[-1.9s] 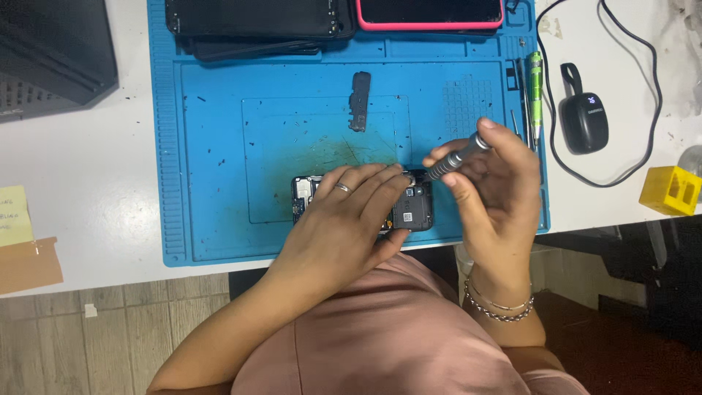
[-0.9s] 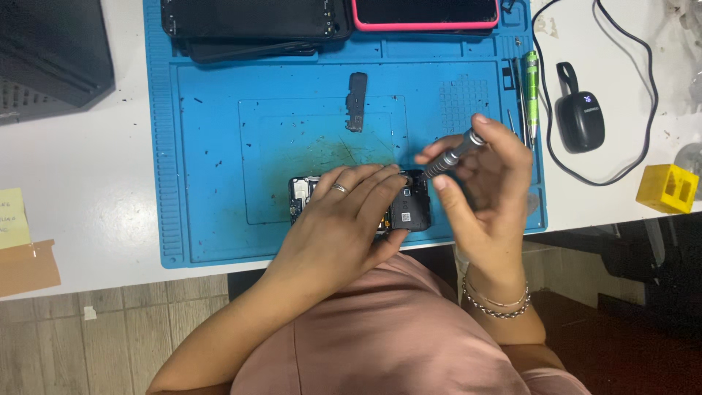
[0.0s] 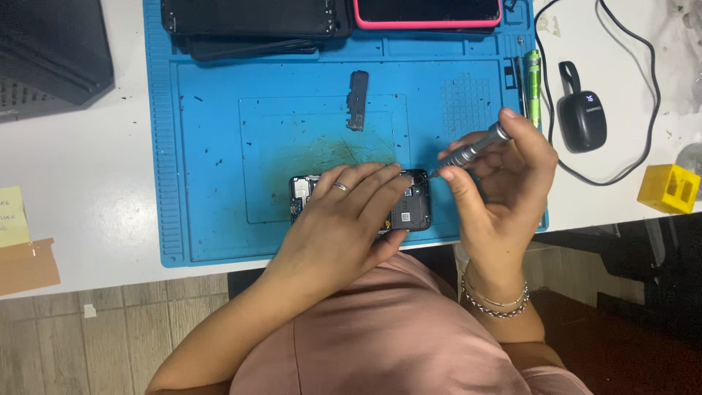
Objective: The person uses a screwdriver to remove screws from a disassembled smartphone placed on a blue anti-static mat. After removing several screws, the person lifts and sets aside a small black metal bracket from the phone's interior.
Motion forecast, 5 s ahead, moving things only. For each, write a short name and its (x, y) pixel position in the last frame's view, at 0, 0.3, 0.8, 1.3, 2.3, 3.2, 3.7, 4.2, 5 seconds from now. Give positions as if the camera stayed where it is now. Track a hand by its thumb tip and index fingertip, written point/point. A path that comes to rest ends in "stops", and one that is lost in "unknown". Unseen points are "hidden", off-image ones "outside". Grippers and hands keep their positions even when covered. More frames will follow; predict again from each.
silver precision screwdriver: (472, 150) (466, 151) (454, 160) (460, 157) (455, 159) (461, 157) (457, 162) stops
right hand: (444, 166)/(505, 118) (437, 168)/(497, 120) (429, 185)/(481, 130) (426, 180)/(489, 131) (437, 178)/(486, 131) (436, 176)/(494, 127) (446, 179)/(488, 135) (420, 191)/(484, 137) (428, 182)/(486, 135)

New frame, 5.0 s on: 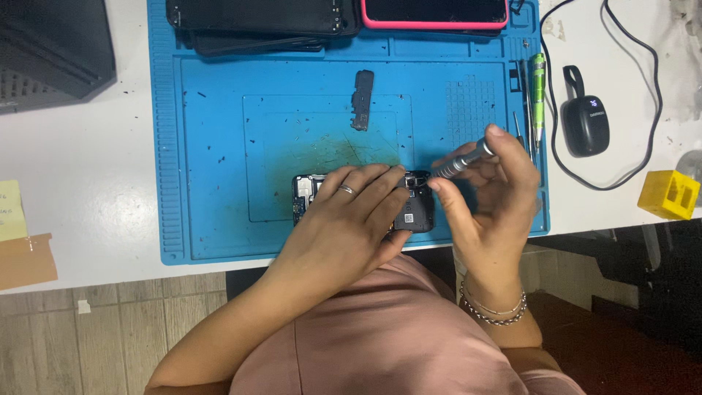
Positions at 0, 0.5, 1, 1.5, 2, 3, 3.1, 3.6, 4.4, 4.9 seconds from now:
silver precision screwdriver: (461, 162) (456, 165) (457, 158) (458, 160) (463, 159) (464, 162) (464, 162) (462, 166) (463, 172) (431, 248)
right hand: (434, 183)/(494, 137) (447, 183)/(484, 135) (439, 179)/(486, 130) (435, 188)/(488, 133) (449, 177)/(498, 136) (440, 177)/(503, 136) (439, 177)/(502, 136) (448, 182)/(499, 145) (446, 186)/(500, 156) (433, 242)/(434, 236)

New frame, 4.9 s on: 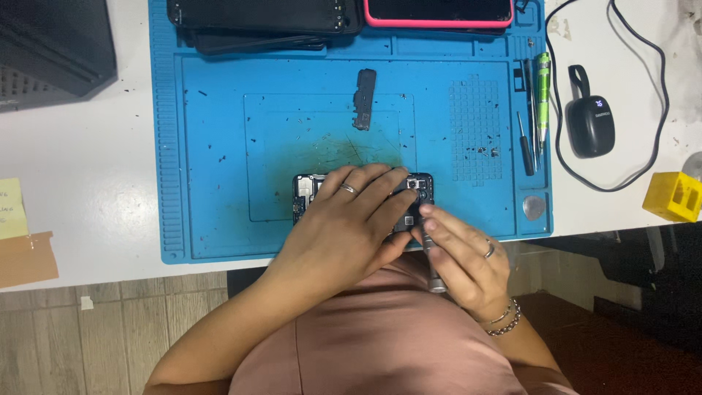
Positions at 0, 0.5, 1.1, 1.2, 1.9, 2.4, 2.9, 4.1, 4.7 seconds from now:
silver precision screwdriver: (431, 250) (473, 214) (438, 247) (428, 246) (481, 207) (488, 206) (487, 199) (492, 196) (466, 182)
right hand: (434, 243)/(434, 238) (443, 216)/(477, 204) (417, 236)/(440, 236) (415, 240)/(427, 242) (449, 206)/(488, 201) (457, 206)/(496, 199) (456, 201)/(491, 193) (459, 200)/(495, 190) (445, 197)/(503, 152)

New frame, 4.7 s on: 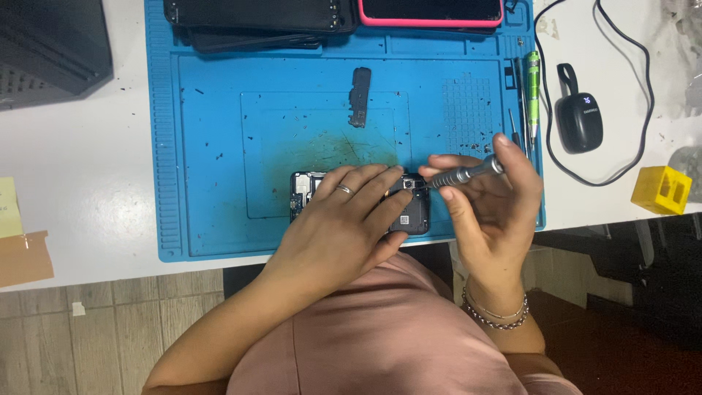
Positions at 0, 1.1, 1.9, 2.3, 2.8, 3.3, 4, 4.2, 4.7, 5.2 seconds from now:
right hand: (442, 190)/(499, 144) (425, 190)/(495, 136) (441, 179)/(495, 128) (446, 178)/(498, 130) (449, 180)/(502, 134) (450, 186)/(491, 138) (429, 193)/(491, 147) (448, 187)/(483, 140) (447, 187)/(479, 139) (430, 191)/(481, 134)

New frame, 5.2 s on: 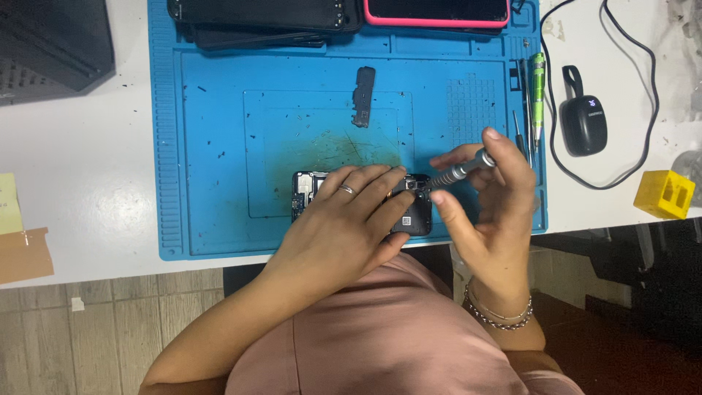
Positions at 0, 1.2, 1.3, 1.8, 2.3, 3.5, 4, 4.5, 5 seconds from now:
silver precision screwdriver: (460, 170) (504, 168) (505, 167) (525, 217) (513, 171) (495, 164) (516, 172) (521, 173) (504, 146)
left hand: (405, 236)/(408, 196) (417, 225)/(411, 193) (420, 224)/(414, 193) (417, 233)/(417, 210) (414, 235)/(413, 212) (411, 236)/(409, 212) (410, 231)/(411, 207) (413, 234)/(409, 212) (400, 190)/(402, 166)
right hand: (434, 193)/(487, 137) (476, 176)/(567, 142) (478, 175)/(568, 138) (494, 210)/(596, 211) (482, 176)/(571, 147) (469, 172)/(544, 135) (487, 176)/(581, 150) (488, 173)/(582, 150) (467, 147)/(560, 123)

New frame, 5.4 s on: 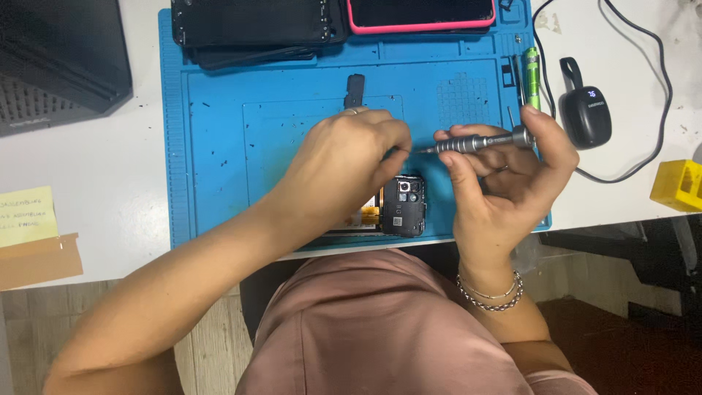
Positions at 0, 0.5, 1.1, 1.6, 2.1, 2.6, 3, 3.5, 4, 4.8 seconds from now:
silver precision screwdriver: (478, 143) (488, 137) (509, 130) (492, 134) (448, 142) (425, 147) (425, 146) (425, 144) (421, 149) (428, 142)
left hand: (398, 155)/(394, 159) (391, 135)/(401, 133) (389, 175)/(385, 143) (408, 230)/(393, 171) (409, 229)/(389, 169) (404, 237)/(390, 174) (402, 238)/(390, 174) (404, 236)/(387, 170) (402, 234)/(386, 172) (406, 232)/(389, 176)
right hand: (444, 146)/(524, 117) (455, 139)/(538, 114) (487, 130)/(568, 92) (466, 138)/(544, 97) (418, 155)/(479, 106) (418, 165)/(449, 110) (418, 163)/(445, 108) (411, 164)/(446, 105) (393, 175)/(441, 112) (403, 163)/(448, 103)

